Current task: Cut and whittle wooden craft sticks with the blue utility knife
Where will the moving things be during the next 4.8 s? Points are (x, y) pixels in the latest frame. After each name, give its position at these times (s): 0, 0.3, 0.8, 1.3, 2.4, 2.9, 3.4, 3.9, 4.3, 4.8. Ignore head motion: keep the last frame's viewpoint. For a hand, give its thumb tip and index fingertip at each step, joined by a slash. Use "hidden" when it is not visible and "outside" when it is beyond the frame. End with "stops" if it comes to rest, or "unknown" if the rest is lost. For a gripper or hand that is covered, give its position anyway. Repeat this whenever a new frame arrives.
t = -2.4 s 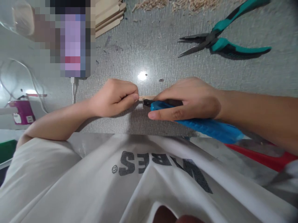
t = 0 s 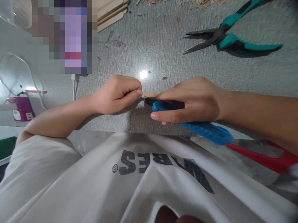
blue utility knife: (191, 123) (193, 123) (198, 123) (188, 126) (191, 127) (198, 123) (192, 127) (182, 126) (195, 125) (182, 126)
wooden craft stick: (150, 95) (151, 95) (151, 97) (150, 95) (154, 93) (153, 94) (153, 94) (155, 90) (154, 94) (154, 94)
left hand: (166, 92)/(153, 100) (167, 94)/(154, 101) (168, 96)/(157, 104) (168, 95)/(156, 105) (167, 94)/(162, 106) (167, 95)/(161, 106) (169, 96)/(160, 108) (170, 92)/(162, 106) (168, 96)/(160, 108) (169, 96)/(160, 108)
right hand: (176, 116)/(176, 109) (179, 116)/(180, 114) (173, 110)/(187, 113) (177, 116)/(177, 110) (180, 116)/(179, 109) (176, 110)/(184, 116) (179, 116)/(177, 111) (183, 117)/(176, 115) (175, 110)/(187, 117) (183, 120)/(178, 117)

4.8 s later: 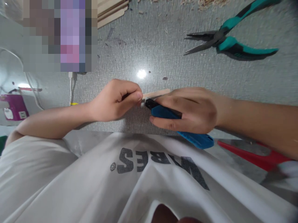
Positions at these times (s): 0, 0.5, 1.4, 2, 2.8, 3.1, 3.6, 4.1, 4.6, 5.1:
blue utility knife: (182, 126) (191, 126) (182, 125) (188, 126) (186, 124) (187, 126) (188, 126) (186, 127) (180, 119) (184, 126)
wooden craft stick: (154, 94) (154, 91) (157, 88) stops
left hand: (169, 96)/(159, 108) (167, 94)/(162, 107) (169, 91)/(164, 105) (168, 93)/(165, 105) (169, 91)/(165, 105) (169, 92)/(166, 105) (169, 94)/(165, 106) stops
right hand: (183, 120)/(177, 117) (175, 113)/(192, 114) (182, 119)/(178, 110) (176, 116)/(183, 112) (179, 117)/(182, 109) (178, 119)/(182, 111) (179, 118)/(182, 110) (183, 119)/(180, 110) (181, 113)/(180, 105) (182, 119)/(177, 107)

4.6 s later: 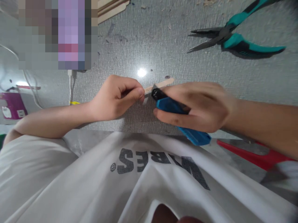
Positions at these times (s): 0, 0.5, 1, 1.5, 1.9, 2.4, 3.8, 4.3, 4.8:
blue utility knife: (182, 119) (185, 126) (187, 122) (189, 126) (187, 126) (192, 127) (194, 125) (196, 125) (190, 125)
right hand: (183, 113)/(182, 105) (184, 118)/(178, 106) (179, 107)/(192, 106) (174, 111)/(194, 111) (174, 112)/(194, 112) (179, 117)/(186, 112) (178, 115)/(187, 112) (178, 114)/(181, 112) (178, 115)/(184, 111)

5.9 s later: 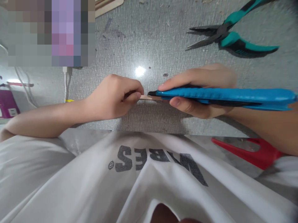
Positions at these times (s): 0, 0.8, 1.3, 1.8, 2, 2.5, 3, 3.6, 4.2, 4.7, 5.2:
blue utility knife: (221, 97) (213, 97) (213, 99) (208, 102) (206, 103) (217, 84) (220, 85) (216, 95) (215, 74) (219, 82) (218, 88)
wooden craft stick: (150, 98) (150, 99) (150, 99) (149, 102) (148, 103) (149, 102) (148, 95) (147, 93) (148, 98) (146, 91) (148, 92)
left hand: (163, 95)/(164, 101) (162, 95)/(163, 102) (160, 94)/(162, 102) (158, 95)/(160, 102) (159, 95)/(160, 102) (161, 92)/(164, 98) (160, 88)/(164, 95) (160, 85)/(163, 93) (162, 88)/(165, 94) (160, 84)/(165, 91) (161, 84)/(165, 92)
right hand: (191, 101)/(179, 92) (187, 104)/(175, 97) (187, 107)/(174, 99) unknown

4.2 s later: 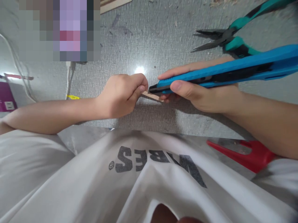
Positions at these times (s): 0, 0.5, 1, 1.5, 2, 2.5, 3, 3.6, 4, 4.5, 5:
blue utility knife: (223, 74) (226, 83) (224, 88) (226, 89) (224, 88) (220, 94) (225, 88) (223, 88) (226, 86) (228, 81) (246, 63)
wooden craft stick: (151, 96) (149, 89) (151, 90) (149, 89) (151, 90) (151, 95) (152, 99) (151, 98) (152, 99) (151, 97) (155, 88)
right hand: (188, 87)/(182, 84) (197, 88)/(186, 81) (194, 91)/(182, 83) (195, 97)/(183, 90) (195, 94)/(183, 83) (189, 99)/(178, 96) (191, 98)/(180, 96) (188, 100)/(180, 98) (191, 99)/(179, 98) (193, 94)/(184, 86) (229, 64)/(220, 55)

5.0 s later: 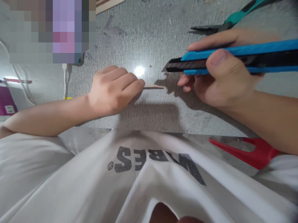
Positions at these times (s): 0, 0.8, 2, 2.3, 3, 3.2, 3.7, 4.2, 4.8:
blue utility knife: (237, 60) (212, 87) (211, 89) (198, 99) (177, 114) (178, 115) (178, 116) (176, 116) (177, 112)
wooden craft stick: (152, 88) (150, 90) (148, 89) (151, 86) (154, 79) (155, 79) (154, 79) (148, 81) (136, 85)
right hand: (221, 62)/(212, 53) (185, 95)/(175, 88) (186, 96)/(173, 89) unknown

